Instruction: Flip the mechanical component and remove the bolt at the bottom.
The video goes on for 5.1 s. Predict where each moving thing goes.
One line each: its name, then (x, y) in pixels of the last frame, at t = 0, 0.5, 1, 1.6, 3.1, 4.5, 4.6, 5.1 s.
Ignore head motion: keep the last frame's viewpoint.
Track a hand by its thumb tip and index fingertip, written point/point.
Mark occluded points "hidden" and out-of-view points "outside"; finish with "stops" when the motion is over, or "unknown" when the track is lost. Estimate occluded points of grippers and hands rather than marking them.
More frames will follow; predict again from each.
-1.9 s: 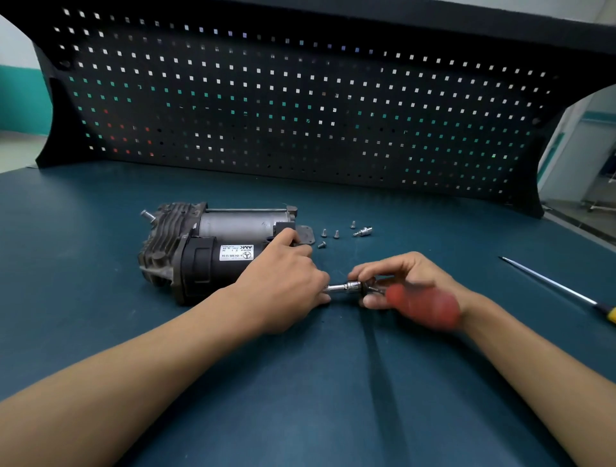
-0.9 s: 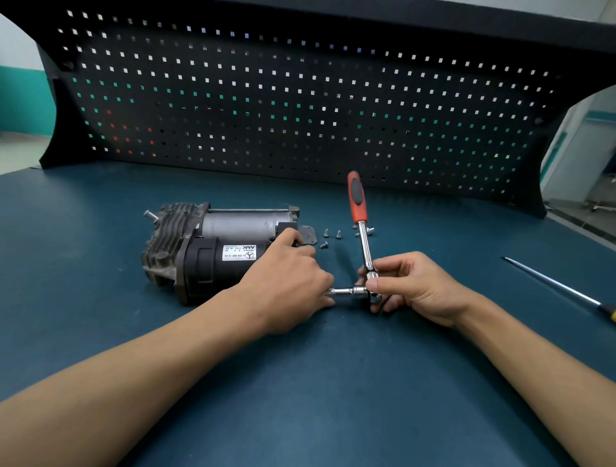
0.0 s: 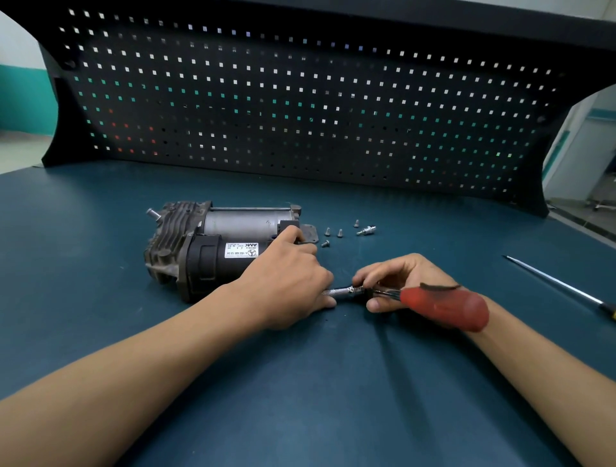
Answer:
red-handled ratchet wrench with socket extension: (404, 297) (389, 248) (369, 239) (375, 227) (374, 226) (393, 276) (389, 265) (367, 242)
right hand: (366, 311)/(365, 293) (360, 282)/(355, 278) (361, 265)/(363, 282) (363, 292)/(361, 275) (358, 275)/(362, 276) (363, 307)/(363, 297) (358, 300)/(358, 293) (360, 265)/(355, 278)

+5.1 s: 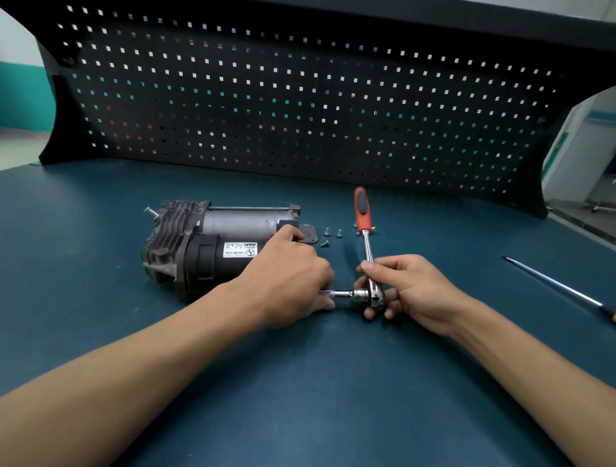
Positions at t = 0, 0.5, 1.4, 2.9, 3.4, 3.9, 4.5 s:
red-handled ratchet wrench with socket extension: (367, 243) (369, 232) (378, 229) (371, 239) (363, 248) (383, 248) (391, 256)
left hand: (338, 296)/(313, 283) (337, 299)/(313, 288) (326, 285)/(317, 290) (321, 285)/(319, 299) (321, 286)/(317, 299) (319, 282)/(313, 289) (323, 283)/(313, 290)
right hand: (360, 266)/(354, 278) (362, 292)/(353, 267) (367, 284)/(362, 265) (362, 293)/(357, 278) (360, 290)/(353, 281) (360, 304)/(356, 282) (360, 294)/(353, 272)

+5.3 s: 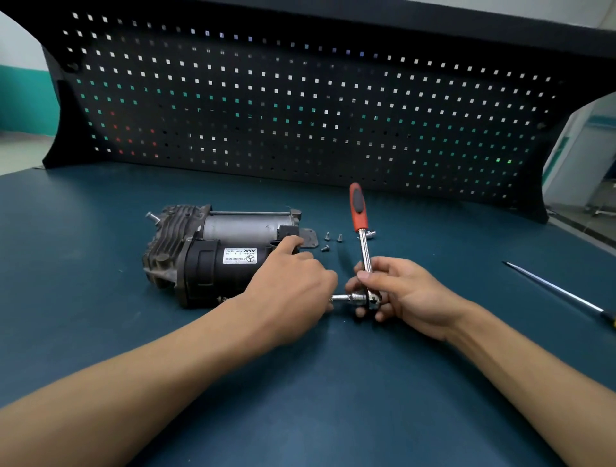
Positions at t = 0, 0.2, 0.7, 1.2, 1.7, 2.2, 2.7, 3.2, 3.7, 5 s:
red-handled ratchet wrench with socket extension: (364, 242) (365, 240) (385, 255) (399, 296) (397, 311) (387, 251) (359, 260) (376, 235) (394, 279) (367, 242)
left hand: (334, 297)/(318, 289) (335, 301)/(317, 288) (337, 301)/(315, 294) (337, 300)/(313, 293) (333, 294)/(315, 295) (323, 283)/(323, 297) (324, 289)/(321, 303) (316, 287)/(314, 300) (325, 289)/(316, 296) (320, 296)/(317, 293)
right hand: (355, 273)/(353, 275) (355, 287)/(354, 273) (353, 310)/(350, 298) (352, 316)/(350, 303) (355, 325)/(345, 299) (354, 287)/(344, 283) (357, 280)/(355, 296) (365, 304)/(354, 284) (369, 315)/(358, 302) (360, 261)/(357, 289)

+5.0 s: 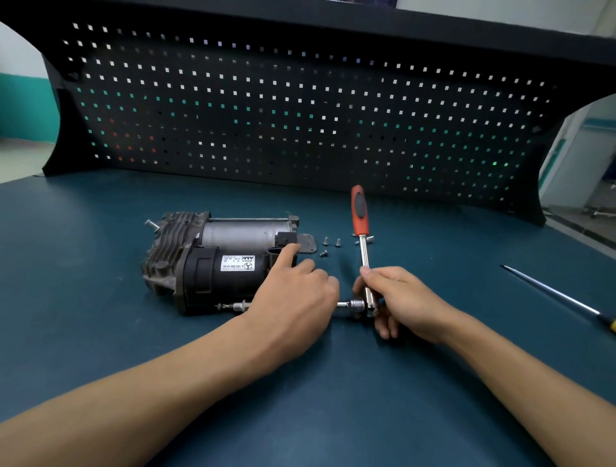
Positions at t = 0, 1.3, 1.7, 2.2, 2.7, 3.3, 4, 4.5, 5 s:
red-handled ratchet wrench with socket extension: (364, 247) (391, 304) (386, 266) (367, 234) (360, 249) (371, 237) (376, 237) (372, 235) (362, 240)
left hand: (318, 301)/(315, 299) (326, 294)/(312, 299) (335, 296)/(321, 296) (328, 292)/(323, 289) (332, 302)/(319, 292) (337, 299)/(310, 300) stops
right hand: (357, 266)/(355, 294) (353, 324)/(352, 307) (351, 301)/(339, 291) (357, 271)/(344, 281) (355, 291)/(349, 287) (359, 308)/(351, 285) (357, 302)/(349, 284) (355, 294)/(346, 281) (353, 280)/(346, 283)

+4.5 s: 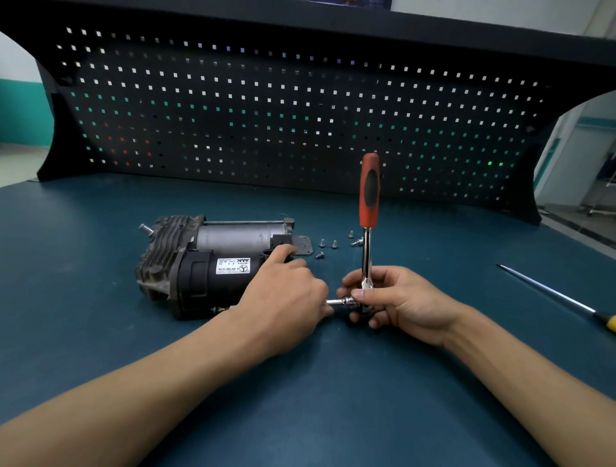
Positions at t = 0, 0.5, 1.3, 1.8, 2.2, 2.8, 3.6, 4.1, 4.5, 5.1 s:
red-handled ratchet wrench with socket extension: (368, 237) (357, 241) (355, 258) (356, 246) (357, 244) (378, 265) (382, 277) (383, 280) (381, 268) (376, 247)
right hand: (351, 296)/(342, 283) (349, 282)/(342, 285) (349, 279)/(347, 290) (352, 291)/(345, 284) (352, 294)/(345, 285) (356, 308)/(343, 293) (356, 311)/(348, 298) (355, 312)/(346, 301) (352, 302)/(336, 293) (351, 283)/(338, 284)

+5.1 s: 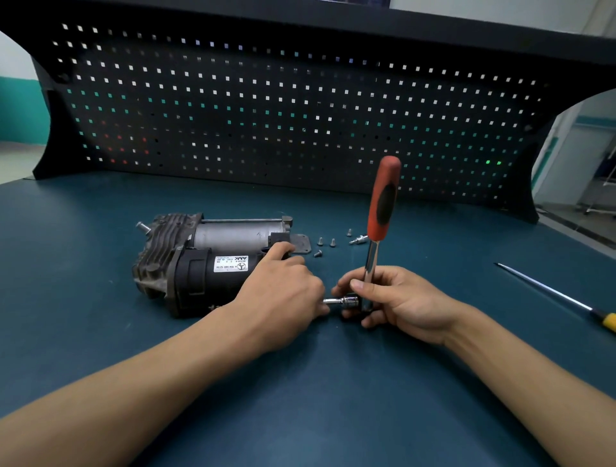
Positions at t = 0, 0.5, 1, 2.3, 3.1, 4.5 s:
red-handled ratchet wrench with socket extension: (374, 245) (355, 253) (353, 258) (375, 257) (377, 248) (370, 242)
left hand: (333, 300)/(306, 296) (332, 301)/(307, 298) (329, 303)/(308, 296) (331, 303)/(313, 299) (319, 290)/(308, 296) (330, 304)/(309, 299)
right hand: (349, 281)/(337, 282) (344, 283)/(342, 293) (344, 287)/(341, 296) (348, 308)/(338, 293) (332, 269)/(338, 284) (352, 308)/(344, 283)

